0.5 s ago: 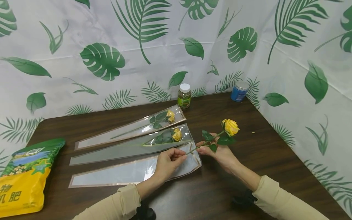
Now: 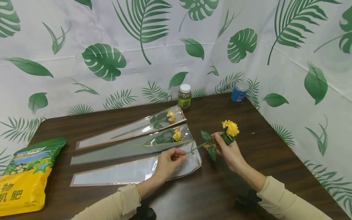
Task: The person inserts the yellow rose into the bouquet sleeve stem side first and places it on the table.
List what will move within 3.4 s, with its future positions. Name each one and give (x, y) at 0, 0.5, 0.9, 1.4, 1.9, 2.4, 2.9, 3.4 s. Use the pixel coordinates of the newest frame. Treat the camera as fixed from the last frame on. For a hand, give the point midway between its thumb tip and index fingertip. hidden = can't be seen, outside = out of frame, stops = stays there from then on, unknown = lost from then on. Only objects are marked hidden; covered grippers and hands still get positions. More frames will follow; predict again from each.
yellow rose with leafy stem: (224, 133) (208, 139) (206, 139) (203, 144) (196, 150) (192, 154) (188, 159) (184, 161)
right hand: (214, 135) (202, 143) (208, 136) (213, 135) (206, 143) (200, 149) (198, 155) (197, 152)

